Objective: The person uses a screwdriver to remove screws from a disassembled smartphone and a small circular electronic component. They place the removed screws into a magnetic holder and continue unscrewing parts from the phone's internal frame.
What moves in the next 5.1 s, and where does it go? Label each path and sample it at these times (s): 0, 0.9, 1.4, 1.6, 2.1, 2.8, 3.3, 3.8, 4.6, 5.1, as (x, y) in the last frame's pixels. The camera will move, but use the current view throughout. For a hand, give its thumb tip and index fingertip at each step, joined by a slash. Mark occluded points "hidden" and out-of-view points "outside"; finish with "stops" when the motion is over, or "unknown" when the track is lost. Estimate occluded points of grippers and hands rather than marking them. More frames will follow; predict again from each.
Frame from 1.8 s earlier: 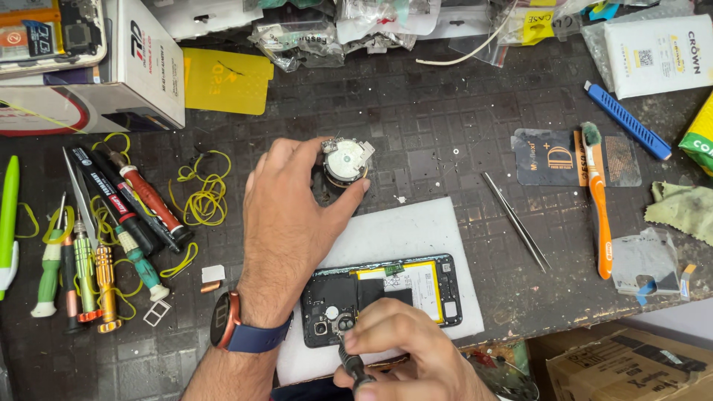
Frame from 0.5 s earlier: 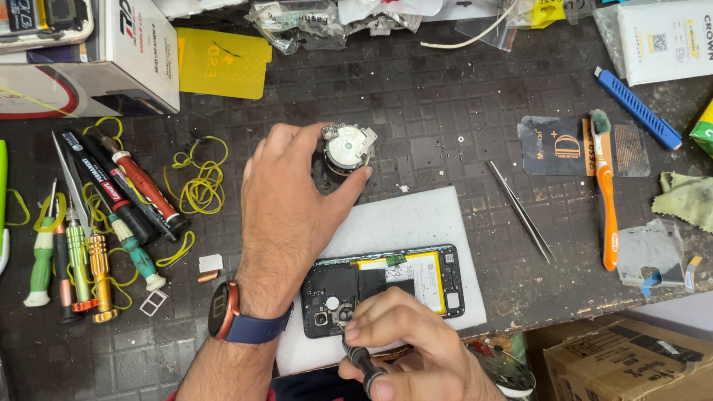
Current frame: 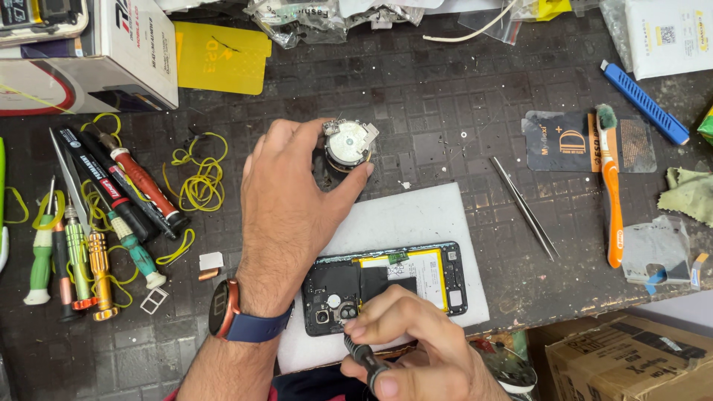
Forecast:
dark gray metal precision screwdriver: (363, 355) (361, 344) (561, 183) (547, 176) (550, 168) (449, 282) (419, 275) (414, 254) (379, 239) (382, 240)
left hand: (365, 172)/(330, 126) (366, 172)/(328, 127) (365, 171)/(330, 129) (364, 171)/(331, 129) (363, 171)/(327, 130) (358, 169)/(324, 130) (358, 170)/(321, 129) (358, 169)/(322, 130) (296, 277)/(265, 234) (359, 321)/(299, 251)
right hand: (361, 378)/(379, 370) (357, 361)/(363, 333) (538, 186)/(607, 201) (547, 177)/(586, 192) (551, 165)/(595, 177) (428, 297)/(492, 255) (397, 294)/(444, 245) (394, 271)/(439, 225) (363, 255)/(402, 217) (366, 256)/(403, 218)

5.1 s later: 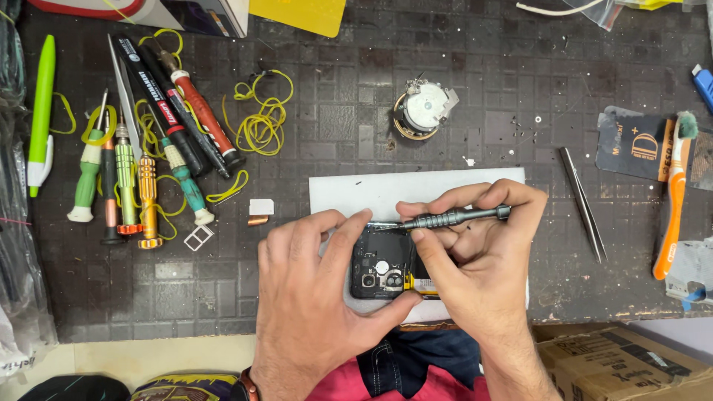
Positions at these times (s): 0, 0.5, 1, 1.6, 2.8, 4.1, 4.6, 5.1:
dark gray metal precision screwdriver: (448, 218) (449, 217) (445, 217) (444, 236) (385, 237) (389, 234) (376, 240) (381, 246)
left hand: (410, 296)/(362, 215) (413, 308)/(361, 219) (415, 309)/(360, 221) (416, 304)/(359, 221) (414, 317)/(354, 225) stops
right hand: (425, 231)/(479, 200) (426, 230)/(482, 197) (423, 230)/(478, 198) (410, 241)/(473, 213) (393, 262)/(405, 222) (397, 240)/(399, 218) (382, 252)/(387, 237) (384, 255)/(389, 238)

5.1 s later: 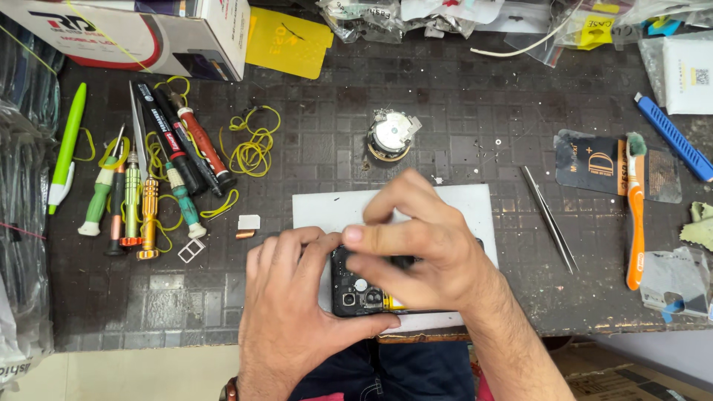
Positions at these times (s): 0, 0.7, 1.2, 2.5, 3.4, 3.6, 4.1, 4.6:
dark gray metal precision screwdriver: (349, 247) (353, 241) (346, 234) (488, 138) (370, 232) (366, 235) stops
right hand: (356, 259)/(351, 235) (346, 264)/(350, 227) (354, 255)/(351, 225) (492, 137)/(529, 127) (367, 253)/(365, 190) (363, 256)/(360, 195) (356, 260)/(355, 207) (356, 258)/(357, 204)

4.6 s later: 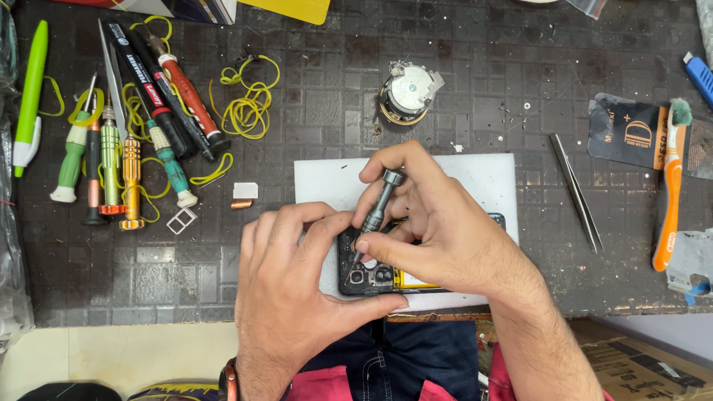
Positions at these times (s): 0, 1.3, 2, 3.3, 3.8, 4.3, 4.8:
dark gray metal precision screwdriver: (373, 218) (373, 218) (403, 182) (398, 183) (396, 185) (375, 218) (373, 221)
left hand: (397, 305)/(348, 221) (400, 303)/(347, 221) (366, 259)/(343, 235) (348, 246)/(336, 239) (340, 259)/(332, 230) (280, 259)/(307, 229) (283, 258)/(310, 230)
right hand: (364, 240)/(367, 177) (362, 245)/(363, 177) (390, 192)/(415, 130) (384, 197)/(409, 133) (385, 195)/(408, 133) (369, 243)/(368, 172) (367, 244)/(365, 179)

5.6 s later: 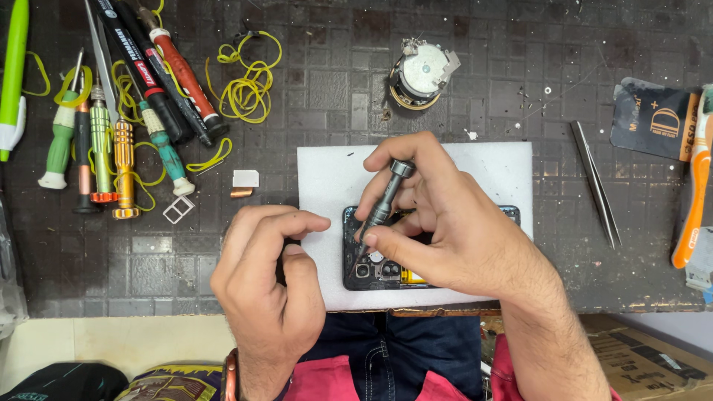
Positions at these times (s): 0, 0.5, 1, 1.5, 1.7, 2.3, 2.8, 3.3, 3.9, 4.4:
dark gray metal precision screwdriver: (381, 209) (412, 176) (412, 175) (414, 174) (415, 175) (412, 180) (412, 184) (411, 183) (384, 211) (379, 215)
left hand: (288, 249)/(313, 221) (353, 258)/(336, 233) (355, 240)/(342, 235) (353, 241)/(344, 233) (354, 241)/(343, 234) (348, 235)/(337, 230) (347, 233)/(335, 228) (349, 243)/(334, 227) (294, 255)/(313, 223) (293, 257)/(314, 224)
right hand: (369, 236)/(372, 165) (393, 185)/(421, 122) (396, 179)/(426, 122) (397, 179)/(430, 118) (397, 181)/(430, 120) (392, 197)/(427, 124) (399, 203)/(430, 135) (395, 201)/(431, 128) (377, 237)/(375, 159) (373, 242)/(368, 163)

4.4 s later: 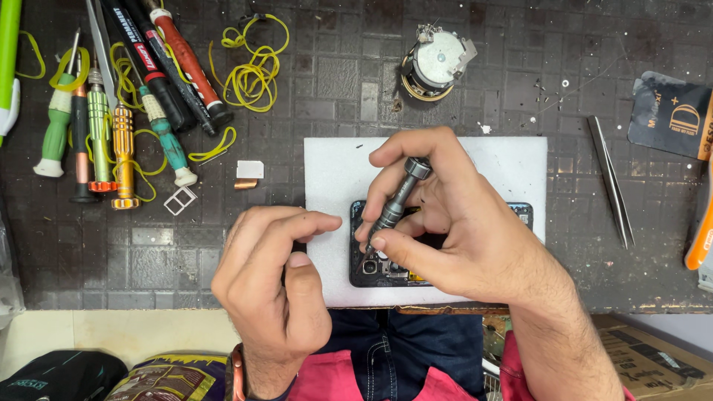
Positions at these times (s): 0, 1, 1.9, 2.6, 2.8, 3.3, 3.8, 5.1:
dark gray metal precision screwdriver: (391, 212) (391, 212) (388, 215) (382, 278) (382, 252) (369, 283) (375, 289) (338, 275)
left hand: (300, 253)/(323, 220) (305, 255)/(325, 219) (312, 253)/(326, 219) (307, 257)/(323, 218) (306, 259)/(322, 218) (299, 255)/(312, 212) (290, 256)/(300, 205) (288, 258)/(298, 204)
right hand: (384, 240)/(381, 157) (386, 240)/(381, 157) (380, 245)/(369, 164) (382, 311)/(356, 319) (368, 299)/(358, 280) (390, 335)/(377, 312) (404, 339)/(386, 316) (364, 306)/(355, 290)

